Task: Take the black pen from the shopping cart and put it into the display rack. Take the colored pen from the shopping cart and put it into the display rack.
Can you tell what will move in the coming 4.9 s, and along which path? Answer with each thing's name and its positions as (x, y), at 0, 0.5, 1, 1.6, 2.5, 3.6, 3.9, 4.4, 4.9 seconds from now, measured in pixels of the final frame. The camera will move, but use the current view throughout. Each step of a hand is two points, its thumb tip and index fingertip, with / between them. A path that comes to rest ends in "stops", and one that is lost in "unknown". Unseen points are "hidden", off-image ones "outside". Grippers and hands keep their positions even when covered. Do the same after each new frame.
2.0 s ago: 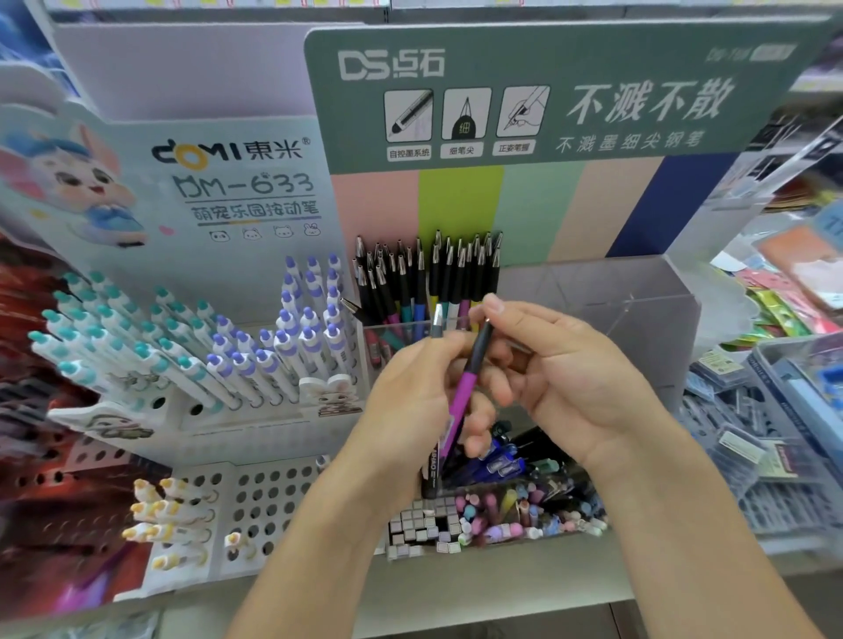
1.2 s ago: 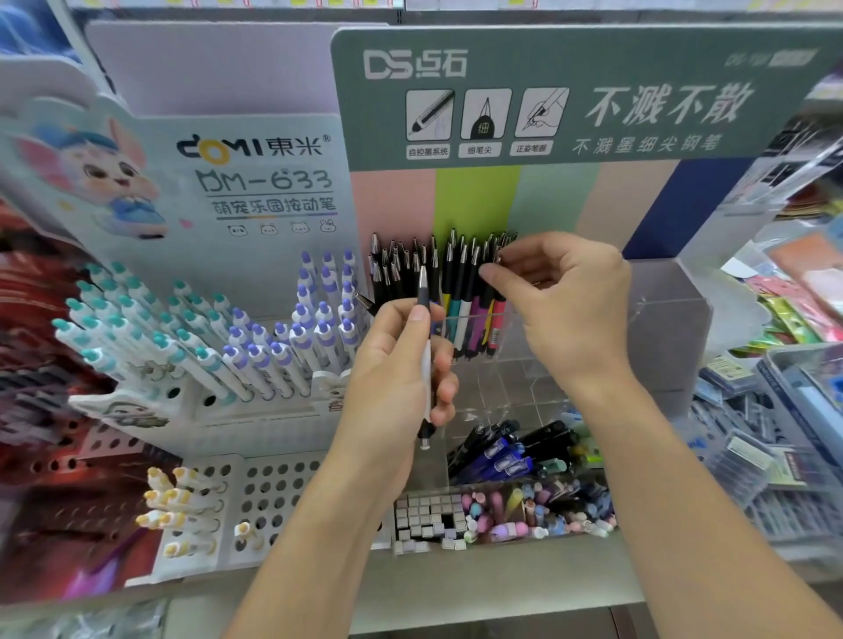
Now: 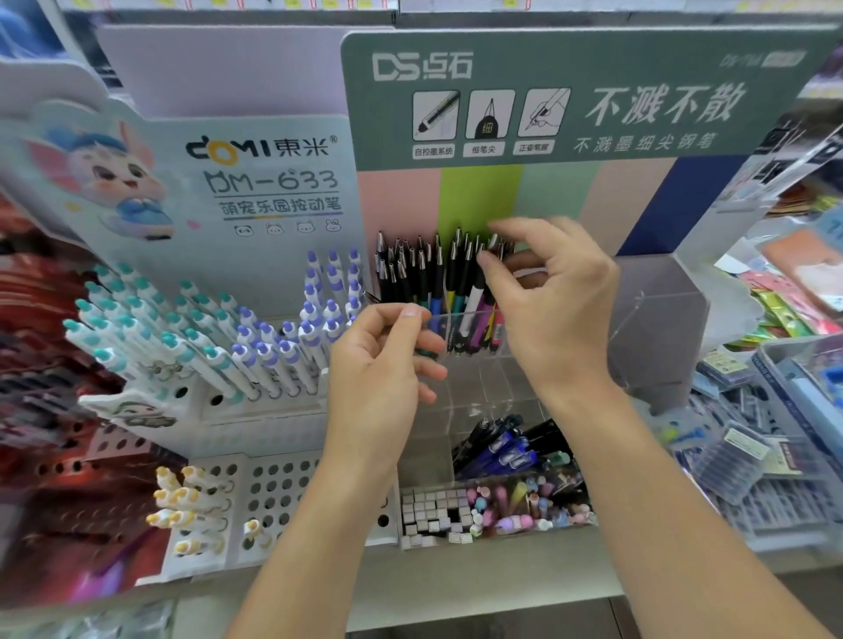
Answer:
left hand: (411, 305)/(429, 314) (453, 320)/(468, 333) outside outside outside outside outside outside outside
right hand: (485, 253)/(491, 221) (495, 269)/(502, 229) outside unknown

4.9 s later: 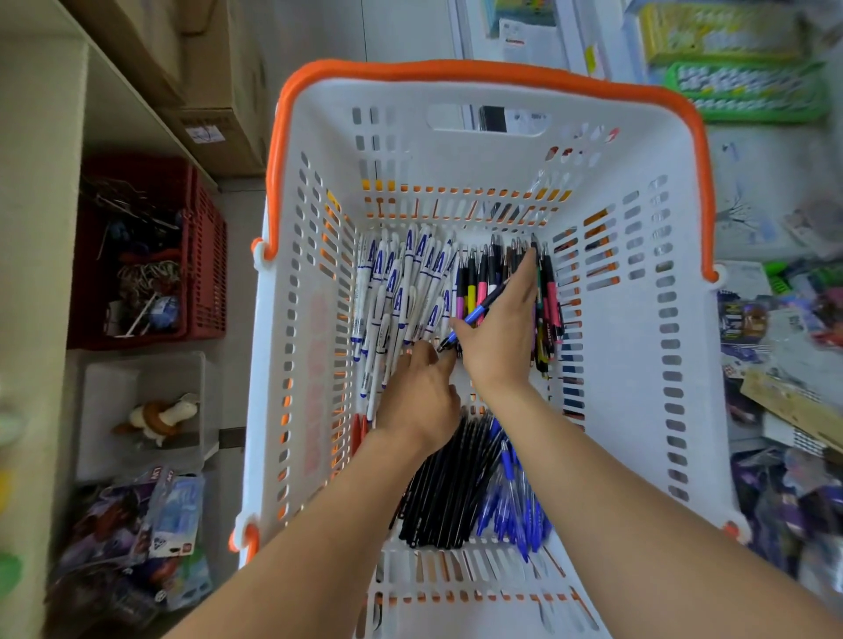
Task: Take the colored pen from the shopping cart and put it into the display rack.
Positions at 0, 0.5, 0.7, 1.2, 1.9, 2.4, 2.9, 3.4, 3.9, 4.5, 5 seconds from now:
bunch of colored pens: (482, 298) (483, 293) (482, 290) (482, 298) (485, 299) (483, 299) (482, 298) (439, 453) (421, 529) (436, 557) (438, 564)
left hand: (446, 387)/(452, 350) (438, 390)/(437, 351) (439, 392)/(441, 352) (425, 397)/(450, 345) (446, 371)/(462, 327) (435, 392)/(461, 342) (441, 391)/(454, 340) (427, 368)/(422, 369) (459, 551)/(443, 522) (466, 593)/(453, 569) (465, 602)/(455, 589)
right hand: (455, 318)/(534, 253) (462, 315)/(505, 288) (458, 318)/(495, 294) (453, 323)/(485, 301) (474, 307)/(500, 291) (466, 321)/(500, 286) (467, 319)/(487, 295) (396, 469)/(413, 425) (388, 584)/(379, 545) (370, 429)/(383, 446) (472, 375)/(446, 401)

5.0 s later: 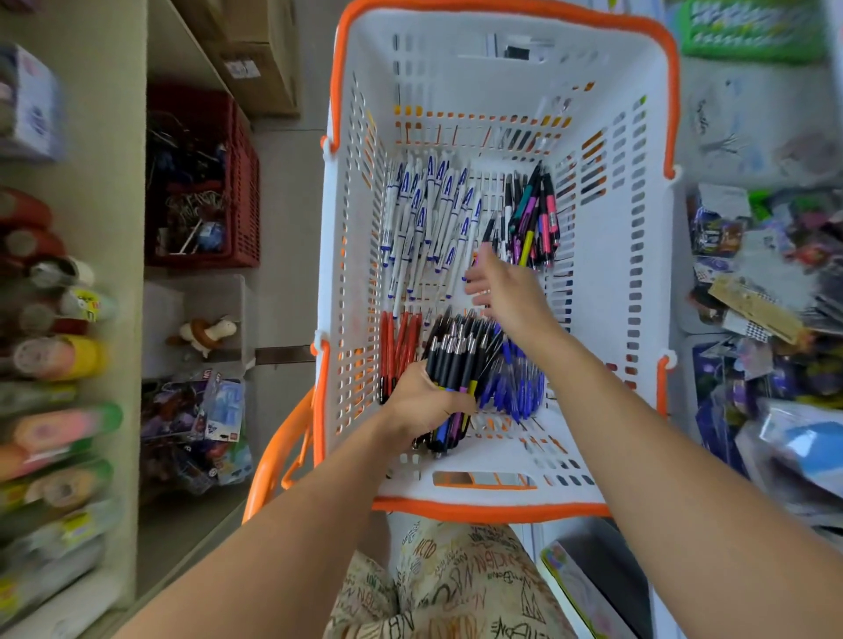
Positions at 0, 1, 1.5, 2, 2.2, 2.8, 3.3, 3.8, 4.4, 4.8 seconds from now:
bunch of colored pens: (450, 390) (407, 414) outside hidden hidden hidden hidden hidden hidden hidden
right hand: (485, 244)/(462, 276) (408, 336)/(396, 334) unknown

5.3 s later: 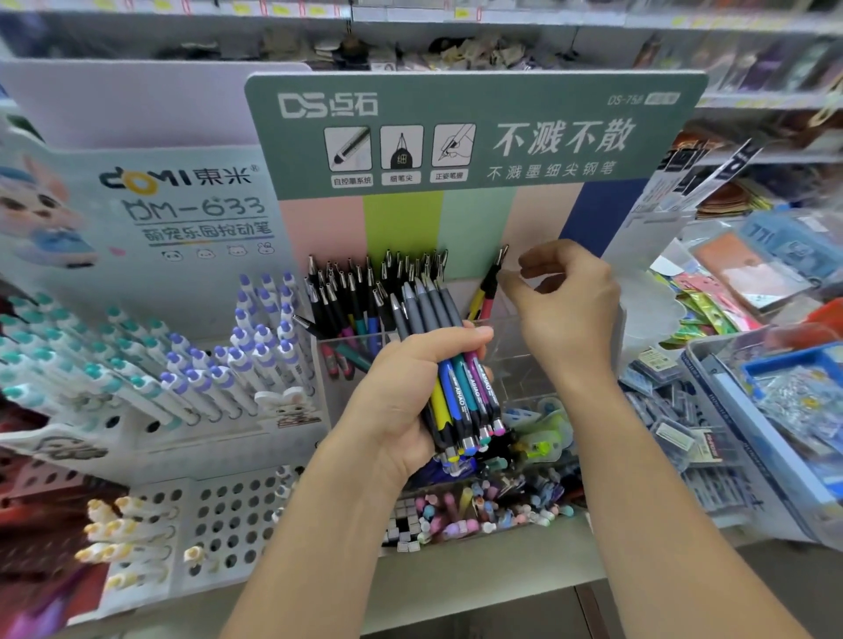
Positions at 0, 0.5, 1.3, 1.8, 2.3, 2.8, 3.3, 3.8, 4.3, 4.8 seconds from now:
bunch of colored pens: (445, 369) (471, 375) (414, 378) (446, 385) (457, 385) (441, 382) (423, 372) (429, 373) (452, 376) (471, 382)
purple pen with black grip: (477, 369) (506, 377) (475, 311) (488, 291) (488, 291) (488, 291) (488, 291) hidden hidden hidden
teal pen with black grip: (462, 379) (496, 385) (446, 381) (478, 391) (490, 386) (477, 382) (523, 280) (488, 298) (462, 310) (462, 310)
left hand: (504, 340)/(493, 342) (527, 344)/(525, 346) (466, 327)/(454, 340) (505, 353)/(489, 348) (516, 355)/(507, 350) (504, 342)/(500, 347) (480, 329)/(477, 345) (478, 330)/(471, 336) (499, 335)/(495, 331) (521, 350)/(534, 354)
right hand: (505, 266)/(518, 265) (484, 305)/(487, 320) (468, 283)/(466, 274) (452, 310)/(452, 330) (453, 312)/(467, 331) (443, 315)/(461, 328) (549, 240)/(548, 247) (491, 276)/(494, 270) (498, 278)/(530, 261) (481, 310)/(486, 324)

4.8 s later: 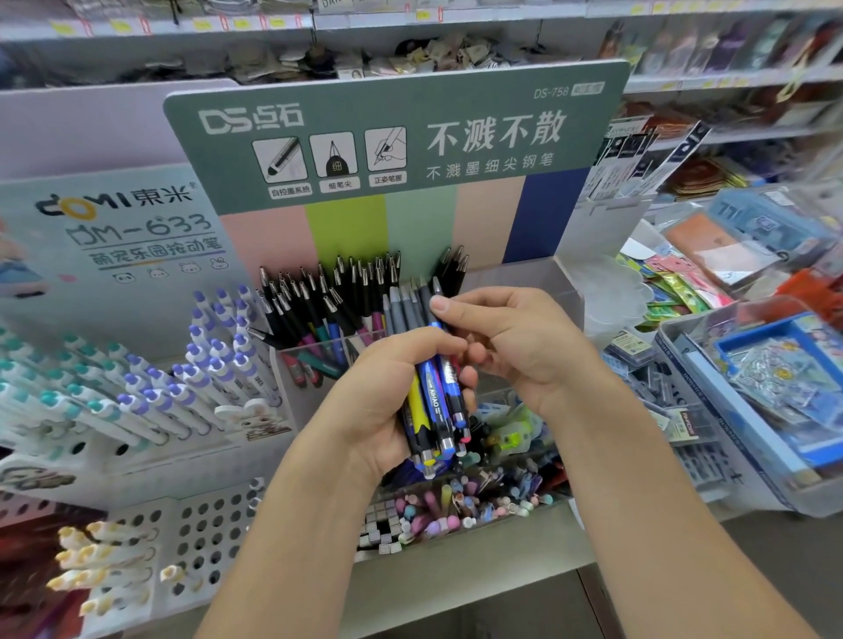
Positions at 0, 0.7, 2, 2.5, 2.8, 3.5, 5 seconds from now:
bunch of colored pens: (424, 379) (384, 391) (411, 394) (394, 396) (401, 395) (419, 395) (425, 412)
pink pen with black grip: (453, 369) (441, 280) (406, 307) (406, 307) (406, 307) hidden hidden
blue pen with black grip: hidden (409, 385) (452, 318) (447, 290) (447, 297) stops
blue pen with black grip: hidden hidden (423, 393) (408, 397) (415, 398) (437, 392) (428, 301)
left hand: (471, 344)/(483, 347) (423, 347)/(416, 345) (450, 327)/(465, 349) (438, 340)/(427, 360) (448, 343)/(431, 365) (472, 335)/(470, 358) (483, 362)/(468, 372)
right hand: (431, 308)/(438, 321) (464, 245)/(468, 243) (451, 273)/(458, 287) (444, 273)/(445, 254) (453, 283)/(460, 276) (424, 304)/(429, 320) (430, 340)/(434, 348)

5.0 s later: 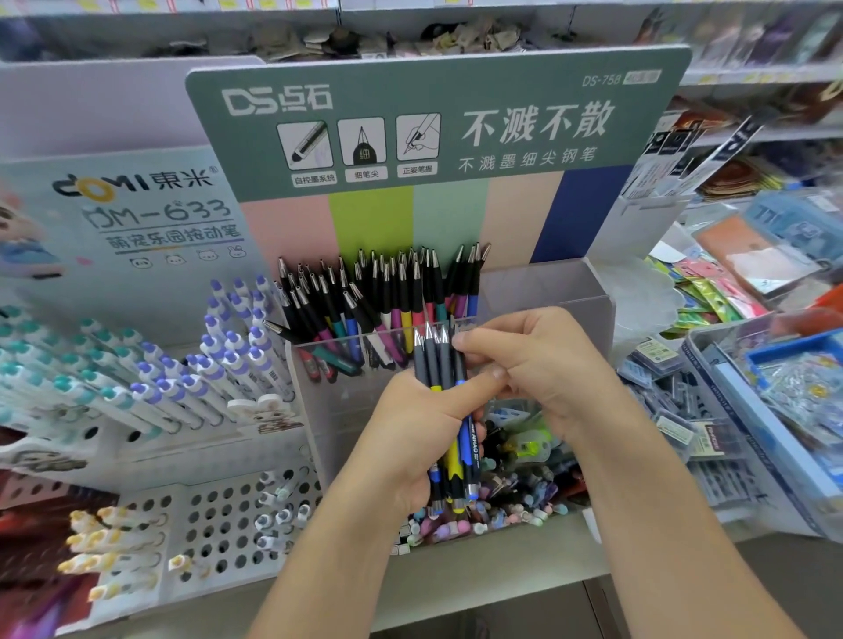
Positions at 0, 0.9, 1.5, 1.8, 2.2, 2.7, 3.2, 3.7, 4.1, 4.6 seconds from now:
bunch of colored pens: (444, 419) (423, 408) (433, 413) (436, 418) (420, 418) (415, 409) (416, 400) (424, 399) (407, 387) (410, 392)
blue pen with black grip: (465, 422) (461, 299) (455, 307) stops
yellow pen with black grip: (452, 441) (431, 420) (442, 426) (444, 420) (490, 314) (495, 261) (470, 302) (475, 308) stops
white pen with black grip: hidden (439, 398) (453, 413) (457, 423) (438, 414) (429, 399) (434, 390) (450, 389) (497, 303) (467, 309)
left hand: (507, 369)/(491, 379) (453, 336)/(449, 361) (467, 365)/(470, 375) (480, 364)/(475, 382) (443, 344)/(446, 379) (435, 348)/(438, 375) (436, 344)/(444, 362) (458, 343)/(465, 362) (439, 325)/(451, 349) (426, 336)/(438, 356)
right hand: (451, 343)/(455, 352) (469, 261)/(469, 254) (424, 337)/(439, 367) (452, 346)/(458, 375) (521, 266)/(513, 273) (528, 211)/(521, 208) (467, 269)/(474, 264) (455, 332)/(455, 339) (526, 266)/(518, 272) (465, 285)/(475, 272)

